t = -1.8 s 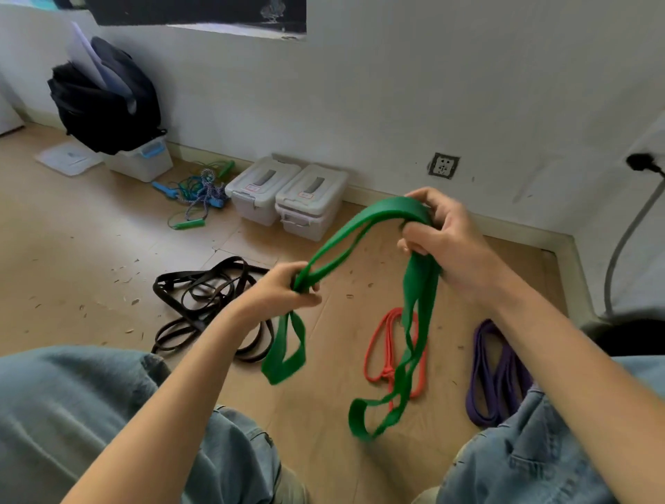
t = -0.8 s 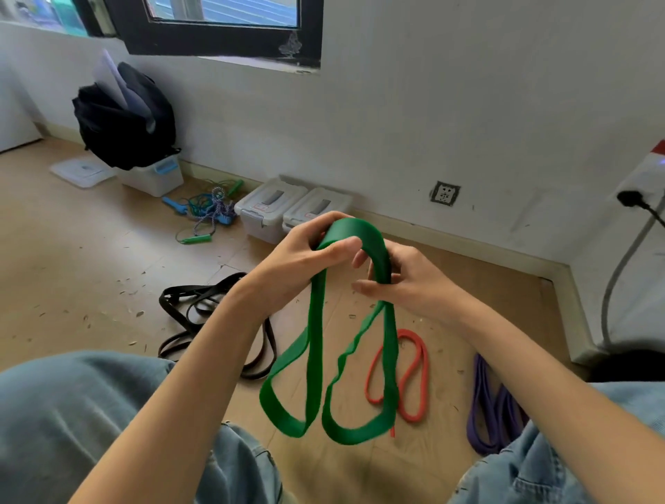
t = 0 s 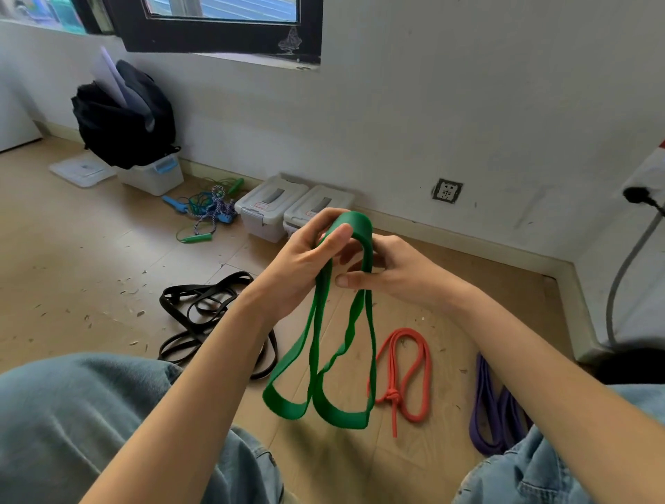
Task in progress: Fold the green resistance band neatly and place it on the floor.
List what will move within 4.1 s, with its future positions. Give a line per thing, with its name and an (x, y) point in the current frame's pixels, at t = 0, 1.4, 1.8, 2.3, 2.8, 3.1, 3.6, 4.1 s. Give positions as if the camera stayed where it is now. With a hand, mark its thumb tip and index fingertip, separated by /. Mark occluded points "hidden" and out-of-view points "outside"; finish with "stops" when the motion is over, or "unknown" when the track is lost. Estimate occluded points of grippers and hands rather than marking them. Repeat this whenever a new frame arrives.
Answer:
green resistance band: (353, 227) (362, 296) (377, 264) (352, 318) (365, 259) (374, 220) (340, 340) (334, 363)
left hand: (352, 226)/(363, 224) (381, 321)/(374, 303) (345, 306)/(346, 298) (360, 308)/(353, 299) (347, 322)/(347, 308) (327, 277)/(321, 273) (348, 309)/(337, 309) (325, 341)/(317, 337)
right hand: (335, 277)/(333, 254) (317, 268)/(336, 213) (429, 197)/(441, 189) (349, 332)/(342, 293) (380, 248)/(386, 234) (410, 227)/(413, 222) (347, 292)/(349, 292) (344, 335)/(348, 343)

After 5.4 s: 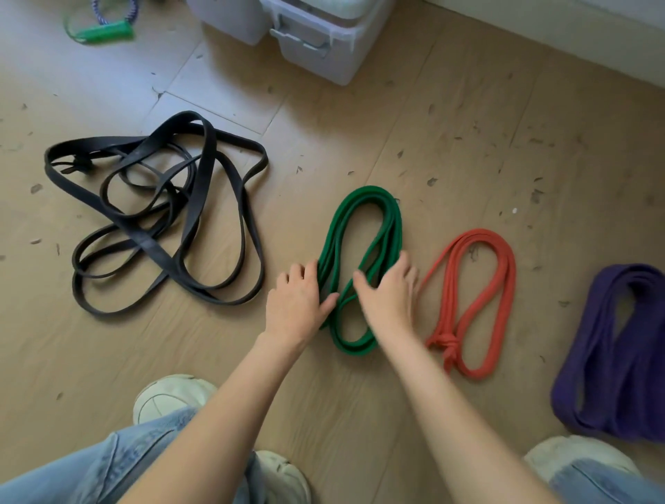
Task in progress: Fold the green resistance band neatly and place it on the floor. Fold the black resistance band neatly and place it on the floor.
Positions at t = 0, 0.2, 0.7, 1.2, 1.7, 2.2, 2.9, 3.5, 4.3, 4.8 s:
green resistance band: (361, 268) (359, 268) (344, 266) (335, 271) stops
wide black resistance band: (177, 205) (177, 205) (177, 205) (177, 205) (188, 234) outside hidden hidden hidden hidden
left hand: (335, 289)/(311, 257) (328, 302)/(312, 265) (295, 299)/(277, 265) (217, 293)/(219, 266) (189, 260)/(151, 221) unknown
right hand: (357, 270)/(406, 248) (352, 319)/(389, 276) (354, 305)/(374, 276) (266, 277)/(256, 261) (162, 251)/(163, 244) unknown

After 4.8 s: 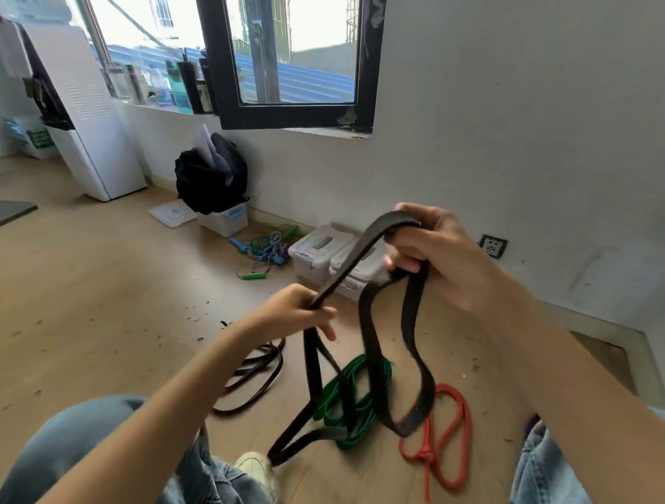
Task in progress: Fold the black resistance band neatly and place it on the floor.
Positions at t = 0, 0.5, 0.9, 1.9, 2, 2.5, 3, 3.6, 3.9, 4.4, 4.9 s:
wide black resistance band: (353, 258) (351, 274) (340, 234) (397, 296) (398, 305) (430, 316) (415, 307) (418, 331) (385, 343) (391, 286) (347, 266)
left hand: (335, 316)/(334, 331) (353, 289)/(350, 301) (315, 262)/(320, 270) (333, 347)/(339, 352) (325, 353)/(329, 360) (337, 367)/(341, 368) (296, 341)/(293, 333) (321, 377)/(312, 330) (376, 361)/(376, 356) (328, 352)/(334, 349) (350, 304)/(346, 282)
right hand: (374, 241)/(392, 242) (358, 278)/(368, 281) (363, 327)/(362, 312) (399, 292)/(422, 308) (404, 304)/(424, 316) (421, 305)/(436, 322) (420, 305)/(432, 320) (392, 339)/(407, 346) (378, 360)/(390, 361) (390, 319)/(400, 333) (342, 274)/(345, 272)

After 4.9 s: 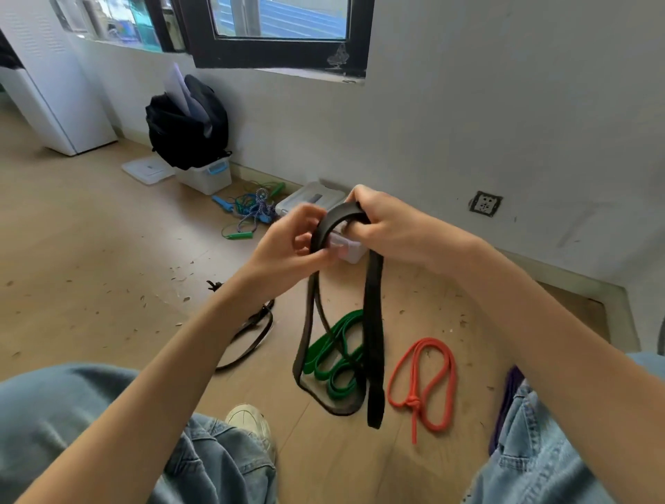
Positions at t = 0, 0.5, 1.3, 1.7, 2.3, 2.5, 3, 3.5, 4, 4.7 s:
wide black resistance band: (341, 215) (345, 215) (316, 212) (316, 204) (325, 230) (323, 258) (319, 273) (339, 268) (348, 251) (365, 260)
left hand: (345, 253)/(341, 228) (353, 227)/(352, 219) (353, 237)/(351, 227) (346, 242)/(342, 239) (354, 253)/(352, 252) (339, 294)/(331, 299) (327, 285)/(322, 286) (346, 293)/(348, 290) (354, 263)/(351, 271) (363, 277)/(361, 287)
right hand: (337, 220)/(340, 217) (360, 253)/(357, 245) (332, 195)/(327, 191) (335, 225)/(330, 209) (320, 203)/(315, 191) (359, 177)/(356, 168) (389, 258)/(402, 216) (341, 271)/(340, 271) (388, 295)/(383, 288) (367, 287)/(359, 272)

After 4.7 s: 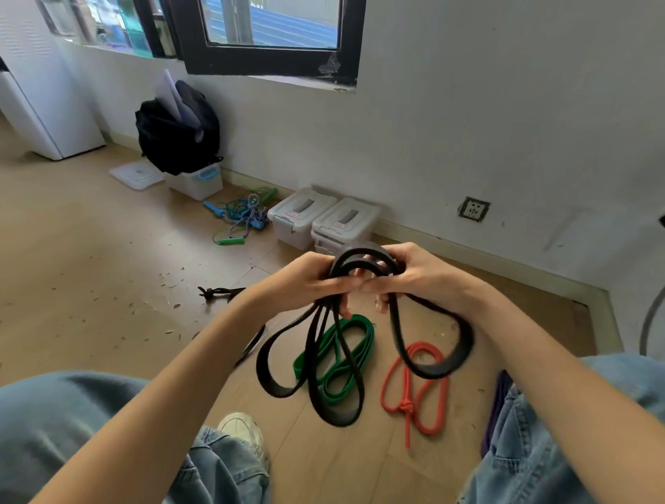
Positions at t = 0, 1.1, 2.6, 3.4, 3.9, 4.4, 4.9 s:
wide black resistance band: (359, 265) (349, 278) (290, 326) (285, 322) (286, 315) stops
left hand: (356, 282)/(355, 291) (362, 292)/(360, 282) (286, 332)/(268, 320) (267, 333)/(256, 314) (254, 327)/(259, 320) (268, 355)/(271, 345) (260, 347)/(257, 339)
right hand: (360, 291)/(353, 277) (354, 218)/(352, 227) (299, 295)/(298, 291) (298, 297)/(300, 282) (291, 324)/(283, 323) (289, 326)/(283, 328) (275, 326)/(269, 324)

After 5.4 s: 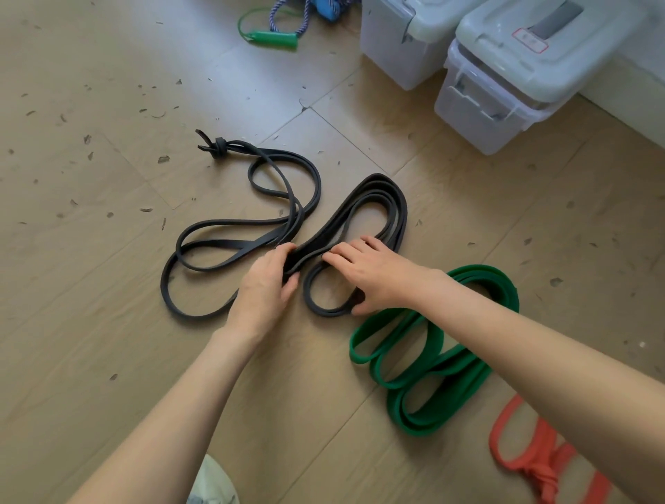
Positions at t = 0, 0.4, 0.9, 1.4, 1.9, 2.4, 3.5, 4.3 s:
left hand: (297, 272)/(294, 242) (299, 275)/(287, 246) (345, 261)/(312, 208) (307, 243)/(300, 218) (295, 278)/(292, 251) (278, 248)/(267, 219) (290, 263)/(273, 243) (283, 269)/(289, 243)
right hand: (351, 307)/(321, 249) (333, 293)/(319, 258) (381, 198)/(380, 170) (378, 193)/(385, 166) (333, 245)/(320, 221) (329, 256)/(314, 230) (305, 244)/(298, 238) (318, 261)/(313, 259)

